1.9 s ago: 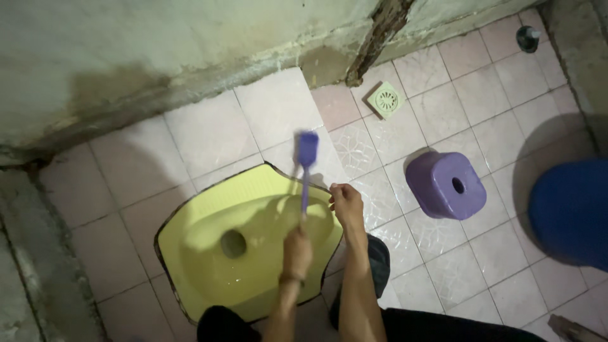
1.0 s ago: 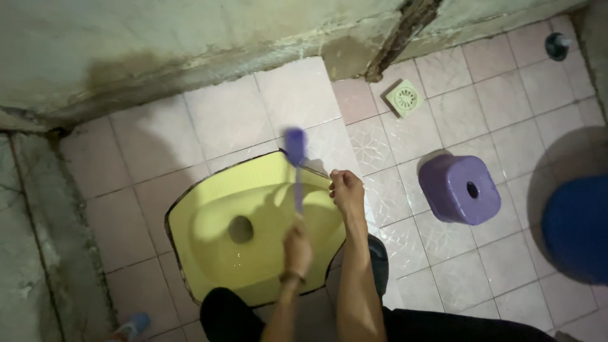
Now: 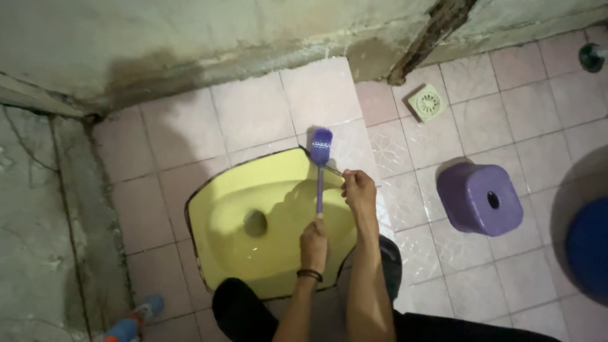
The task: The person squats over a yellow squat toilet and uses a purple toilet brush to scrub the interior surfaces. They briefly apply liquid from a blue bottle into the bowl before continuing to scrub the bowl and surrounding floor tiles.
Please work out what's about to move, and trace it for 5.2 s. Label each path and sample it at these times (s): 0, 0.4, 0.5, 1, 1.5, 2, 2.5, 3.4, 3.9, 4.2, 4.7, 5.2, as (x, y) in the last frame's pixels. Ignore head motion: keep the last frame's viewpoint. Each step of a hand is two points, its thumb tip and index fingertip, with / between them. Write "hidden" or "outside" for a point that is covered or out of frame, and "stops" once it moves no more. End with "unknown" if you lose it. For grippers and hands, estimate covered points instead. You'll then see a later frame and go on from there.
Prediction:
purple toilet brush: (320, 191) (324, 187) (308, 186) (302, 180) (298, 157) (317, 172) (326, 187) (345, 175) (363, 169) (343, 202) (367, 210) (359, 208)
left hand: (314, 212)/(319, 227) (314, 212)/(319, 225) (302, 212)/(308, 223) (300, 205)/(305, 211) (299, 180)/(307, 202) (303, 199)/(316, 204) (266, 198)/(271, 199) (270, 194)/(276, 197) (280, 193)/(285, 196) (288, 190)/(292, 194) (304, 193)/(306, 195) (310, 195)/(313, 198)
right hand: (346, 171)/(343, 179) (341, 170)/(338, 177) (342, 171)/(339, 177) (343, 171)/(341, 178) (350, 171)/(347, 178) (321, 192)/(320, 198) (320, 201)/(321, 210) (337, 192)/(341, 199) (353, 186)/(355, 197) (343, 218)/(344, 225) (357, 224)/(357, 237) (351, 224)/(350, 235)

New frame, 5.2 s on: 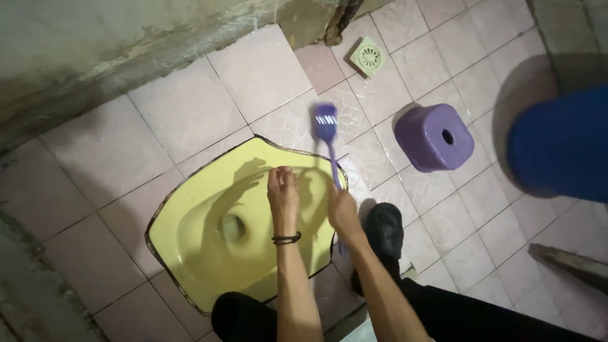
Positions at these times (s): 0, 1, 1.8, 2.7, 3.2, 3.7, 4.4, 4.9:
purple toilet brush: (335, 170) (316, 157) (341, 181) (341, 185) (319, 172) (286, 137) (288, 100) (260, 117)
left hand: (286, 168)/(289, 171) (284, 169)/(287, 172) (276, 169)/(279, 172) (274, 168)/(279, 173) (261, 168)/(265, 171) (253, 163)/(257, 164) (239, 157)/(243, 159) (226, 168)/(231, 169)
right hand: (332, 187)/(333, 199) (322, 182)/(323, 189) (335, 198)/(336, 210) (339, 195)/(342, 209) (321, 184)/(329, 186) (296, 144)/(302, 154) (289, 110)/(294, 127) (262, 128)/(271, 141)

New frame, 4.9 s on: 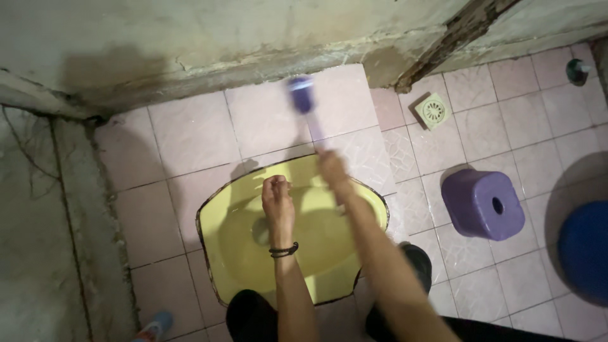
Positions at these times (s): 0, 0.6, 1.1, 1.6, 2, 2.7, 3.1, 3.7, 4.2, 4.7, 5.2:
purple toilet brush: (317, 139) (287, 155) (288, 137) (268, 156) (287, 162) (302, 190) (293, 191) (331, 172) (326, 165) (316, 187) (311, 187)
left hand: (281, 178)/(284, 179) (251, 185)/(256, 187) (247, 191)/(252, 193) (234, 198)/(240, 199) (235, 197)/(240, 198) (239, 195)/(243, 195) (242, 193)/(248, 196) (250, 192)/(254, 194) (250, 194)/(254, 195) (252, 192)/(257, 193) (255, 190)/(259, 192)
right hand: (317, 149)/(321, 163) (317, 152)/(321, 154) (288, 150)/(300, 162) (279, 166)/(284, 168) (291, 172)/(301, 183) (306, 197)/(316, 210) (304, 200)/(311, 208) (329, 185)/(333, 196) (325, 179)/(329, 172) (314, 191)/(322, 206) (310, 190)/(317, 206)

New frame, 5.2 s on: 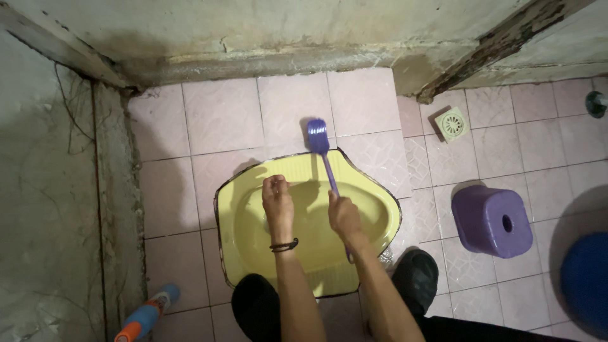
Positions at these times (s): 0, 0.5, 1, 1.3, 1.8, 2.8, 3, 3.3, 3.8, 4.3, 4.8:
purple toilet brush: (333, 181) (341, 178) (353, 175) (356, 126) (357, 133) (362, 132) (356, 160) (366, 132) (339, 142) (329, 127) (281, 142)
left hand: (281, 176)/(283, 179) (280, 174)/(284, 178) (284, 171)/(287, 174) (289, 175)/(291, 178) (332, 179)/(332, 181) (358, 164)/(352, 169) (356, 191)/(351, 196) (364, 162)/(355, 165) (342, 168)/(338, 179) (334, 150)/(330, 159) (294, 166)/(297, 177)
right hand: (331, 184)/(336, 201) (341, 178)/(342, 198) (351, 177)/(352, 196) (354, 138)/(355, 160) (354, 142)/(354, 164) (389, 172)/(383, 174) (394, 169)/(387, 170) (397, 165)/(390, 166) (399, 159)/(392, 159) (400, 157)/(393, 158) (389, 152)/(383, 154)

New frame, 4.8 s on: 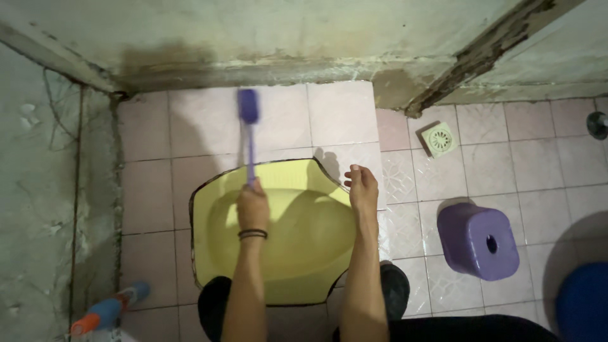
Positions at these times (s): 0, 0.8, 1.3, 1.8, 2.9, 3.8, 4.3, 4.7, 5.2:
purple toilet brush: (251, 155) (281, 173) (269, 184) (244, 187) (256, 180) (303, 160) (302, 173) (297, 180) (294, 174)
left hand: (262, 178)/(267, 190) (279, 199)/(279, 204) (263, 212)/(266, 222) (252, 217)/(258, 227) (273, 208)/(280, 225) (306, 180)/(308, 195) (304, 194)/(304, 208) (302, 197)/(306, 204) (299, 200)/(306, 214)
right hand: (354, 167)/(351, 169) (320, 167)/(319, 168) (307, 166)/(308, 167) (311, 167)/(312, 167) (339, 171)/(338, 171) (328, 188)/(330, 188) (322, 201)/(328, 202) (322, 193)/(326, 194) (317, 203)/(321, 205)

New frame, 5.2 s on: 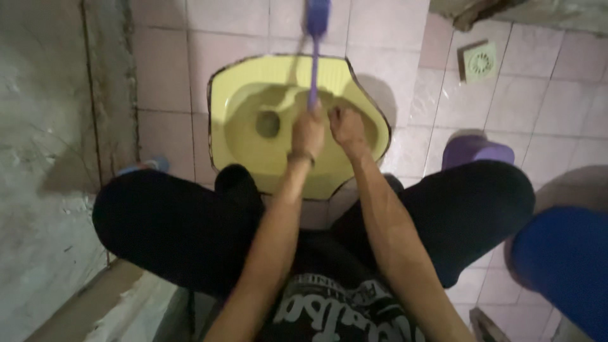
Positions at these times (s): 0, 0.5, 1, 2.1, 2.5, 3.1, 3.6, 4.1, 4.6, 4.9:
purple toilet brush: (314, 71) (309, 73) (309, 83) (296, 74) (294, 70) (295, 86) (295, 91) (305, 93) (297, 92) (332, 105)
left hand: (315, 102)/(317, 120) (314, 103)/(315, 112) (309, 106)/(309, 121) (298, 99)/(302, 118) (298, 93)/(303, 113) (299, 109)/(301, 125) (301, 120)/(303, 134) (304, 121)/(304, 137) (304, 123)/(303, 139) (323, 134)/(321, 147)
right hand: (331, 111)/(334, 114) (328, 110)/(330, 111) (327, 111)/(330, 112) (322, 111)/(326, 112) (322, 113)/(324, 112) (320, 112)/(324, 111) (320, 110)/(324, 109) (351, 97)/(352, 101) (364, 93)/(362, 98) (360, 93)/(358, 99)

